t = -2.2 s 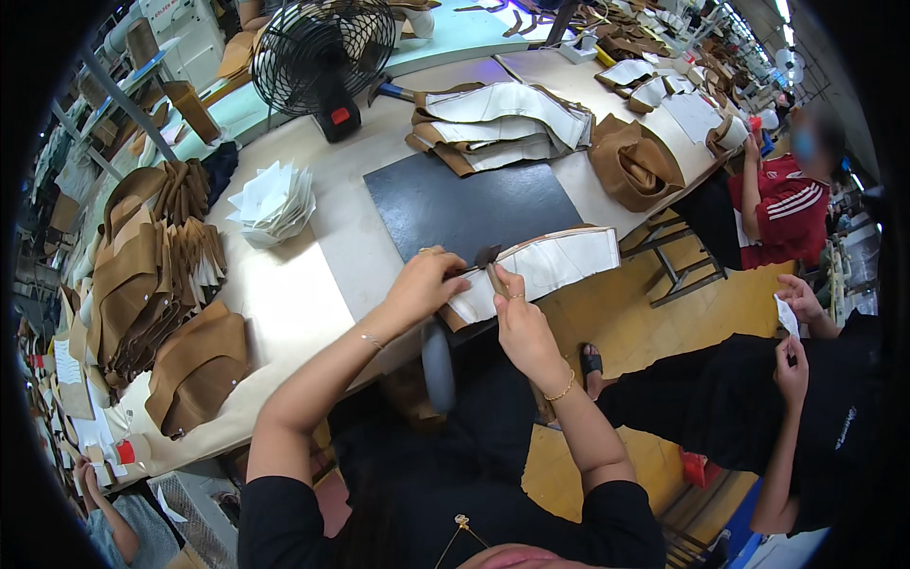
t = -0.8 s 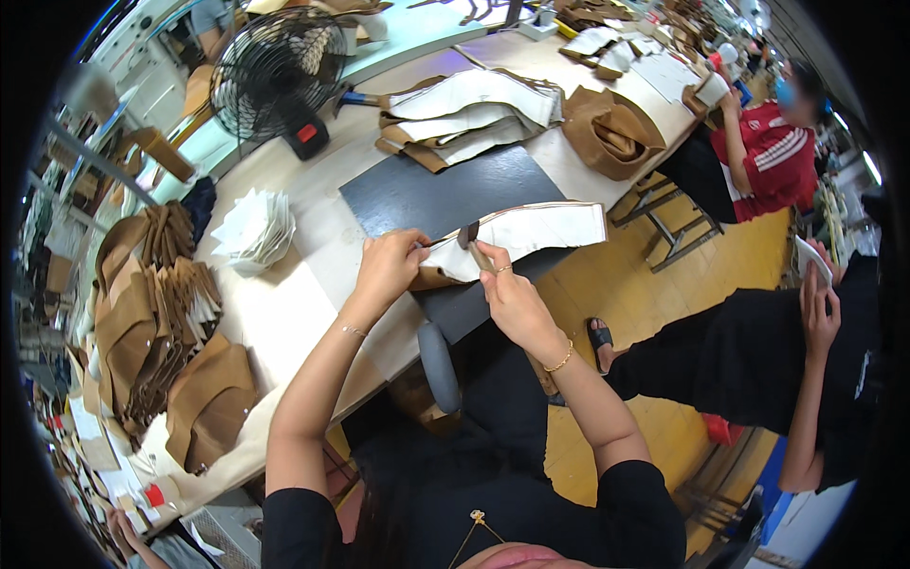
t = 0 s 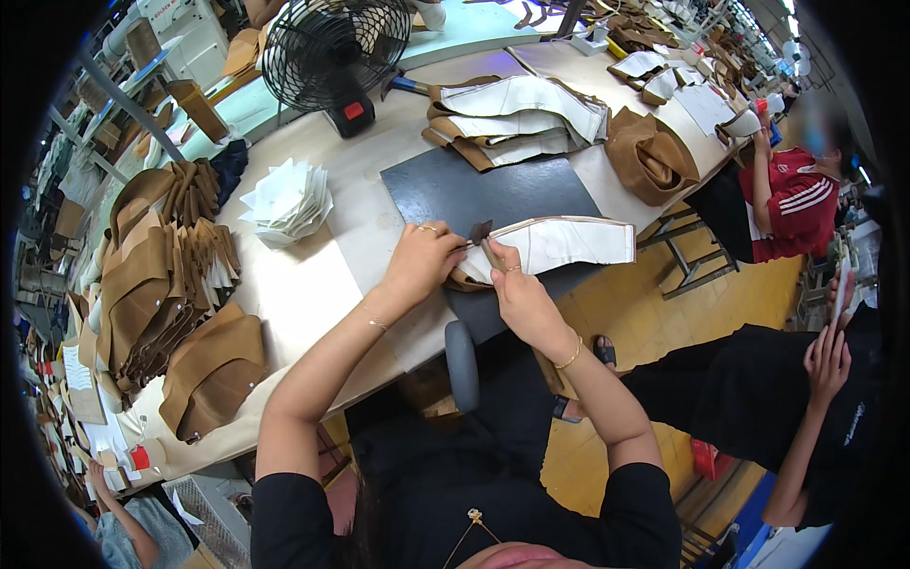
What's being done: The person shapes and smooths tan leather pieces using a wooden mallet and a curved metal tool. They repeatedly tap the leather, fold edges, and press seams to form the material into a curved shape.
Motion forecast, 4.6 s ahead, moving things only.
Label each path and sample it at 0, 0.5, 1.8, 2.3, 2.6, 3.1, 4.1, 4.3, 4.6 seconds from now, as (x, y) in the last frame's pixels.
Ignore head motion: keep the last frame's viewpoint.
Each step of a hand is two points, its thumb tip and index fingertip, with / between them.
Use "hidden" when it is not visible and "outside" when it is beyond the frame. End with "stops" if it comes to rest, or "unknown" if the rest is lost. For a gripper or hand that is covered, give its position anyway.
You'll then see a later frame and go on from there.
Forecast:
wooden-handled hammer: (506, 277) (504, 271) (479, 217) stops
small white reinforcement sheet: hidden hidden hidden hidden hidden hidden (481, 337) (516, 319) (585, 325)
left hand: (462, 253)/(461, 245) (452, 265)/(449, 260) (259, 249)/(260, 242) (265, 239)/(267, 234) (267, 233)/(269, 229) (247, 237)/(251, 233) (474, 328)/(480, 312) (491, 323)/(500, 307) (552, 330)/(542, 287)
right hand: (497, 262)/(499, 230) (499, 267)/(497, 235) (398, 302)/(396, 271) (409, 320)/(410, 303) (410, 317)/(411, 305) (409, 314)/(412, 307) (496, 340)/(492, 327) (536, 331)/(541, 318) (594, 314)/(595, 308)

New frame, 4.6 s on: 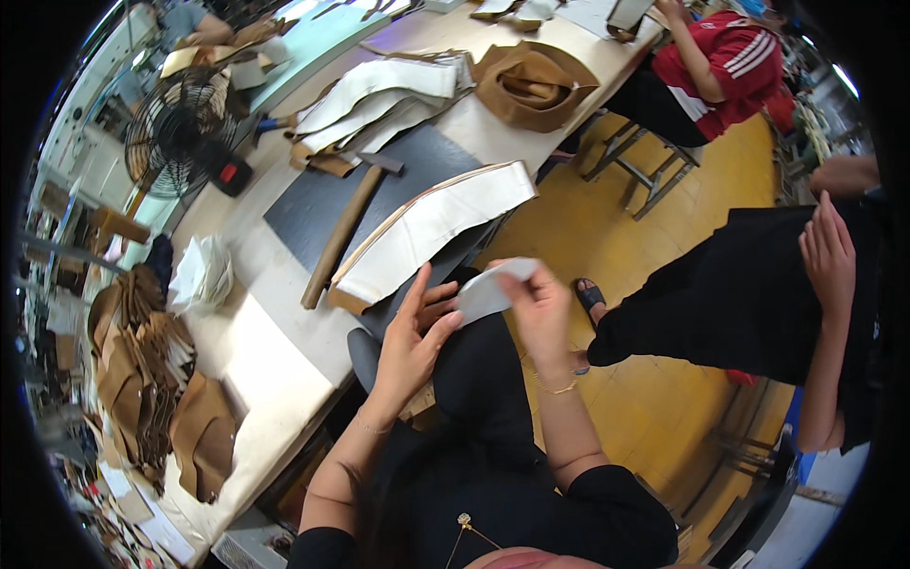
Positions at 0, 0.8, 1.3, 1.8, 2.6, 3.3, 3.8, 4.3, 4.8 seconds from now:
tan leather shoe upper with white lining: (424, 228) (374, 137) (377, 257) (376, 262) (375, 263) (392, 289) (397, 291) (389, 295) (389, 294)
small white reinforcement sheet: (491, 290) (546, 280) (456, 297) (420, 308) (416, 314) (419, 339) (412, 345) stops
left hand: (449, 308)/(432, 266) (251, 155)/(267, 147) (382, 298)/(389, 281) (351, 293)/(407, 289) (406, 309)/(413, 298) (407, 339)/(412, 320) (421, 341)/(422, 321) (424, 342)/(418, 319) (420, 334)/(408, 314)
right hand: (495, 275)/(497, 268) (548, 272)/(555, 261) (442, 291)/(451, 278) (419, 296)/(433, 287) (417, 302)/(427, 295) (439, 293)/(442, 308) (430, 308)/(441, 321) (429, 305)/(440, 330) (429, 322)/(438, 331)

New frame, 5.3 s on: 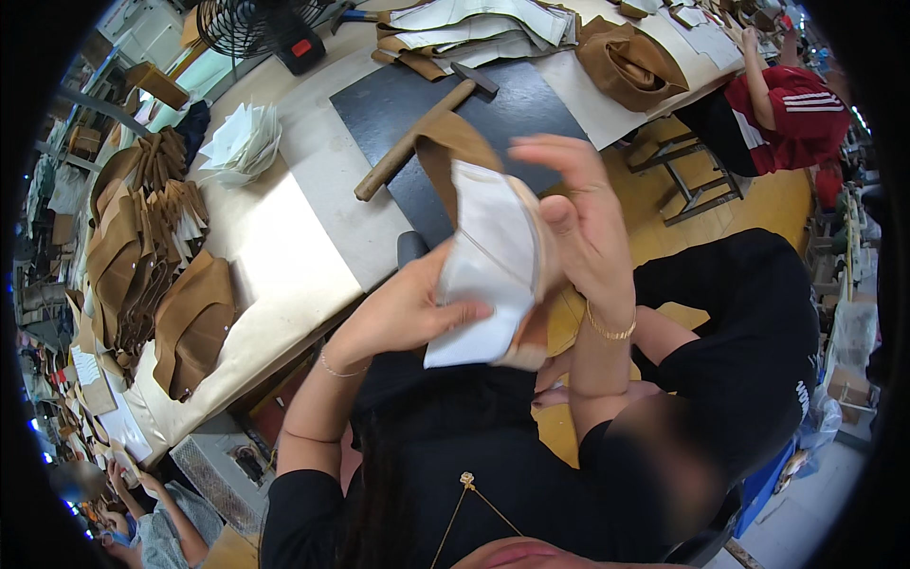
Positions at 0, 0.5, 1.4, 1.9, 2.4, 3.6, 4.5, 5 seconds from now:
wooden-handled hammer: (421, 129) (421, 129) (421, 129) (421, 129) (421, 129) (424, 138) (520, 216) (506, 234)
tan leather shoe upper with white lining: (495, 235) (476, 306) (549, 224) (397, 229) (410, 254) (415, 258) (410, 262) (407, 259)
small white reinforcement sheet: (478, 296) (463, 312) (549, 200) hidden hidden hidden hidden hidden
left hand: (491, 309)/(483, 251) (449, 322)/(438, 305) (485, 206)/(513, 178) (361, 278)/(380, 235) (388, 320)/(398, 271) (444, 299)/(401, 274) (453, 296)/(402, 258) (455, 297)/(401, 246)
right hand: (526, 202)/(523, 172) (459, 299)/(486, 251) (585, 142)/(597, 119) (470, 246)/(445, 228) (485, 275)/(440, 256) (452, 110)/(459, 100) (460, 201)/(457, 179) (432, 244)/(411, 209)

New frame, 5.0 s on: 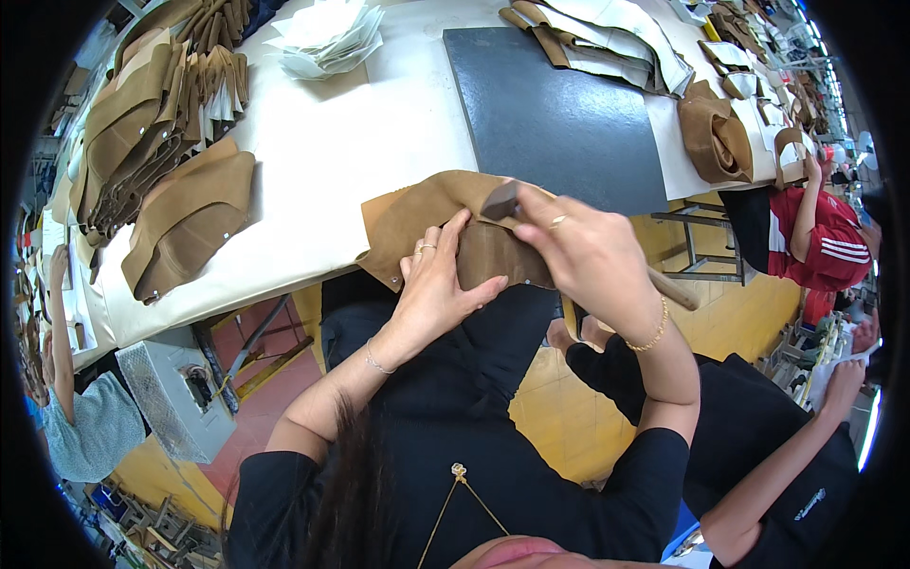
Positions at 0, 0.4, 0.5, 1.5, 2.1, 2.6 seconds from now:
wooden-handled hammer: (590, 250) (616, 262) (592, 278) (568, 296) (577, 298) (595, 345)
left hand: (501, 285)/(460, 211) (502, 286)/(458, 212) (504, 287)/(460, 212) (509, 303)/(459, 215) (512, 301)/(462, 212) (502, 309)/(459, 214)
right hand: (526, 233)/(518, 187) (539, 247)/(537, 196) (536, 254)/(532, 207) (516, 285)/(502, 235) (537, 267)/(526, 228) (523, 311)/(532, 260)

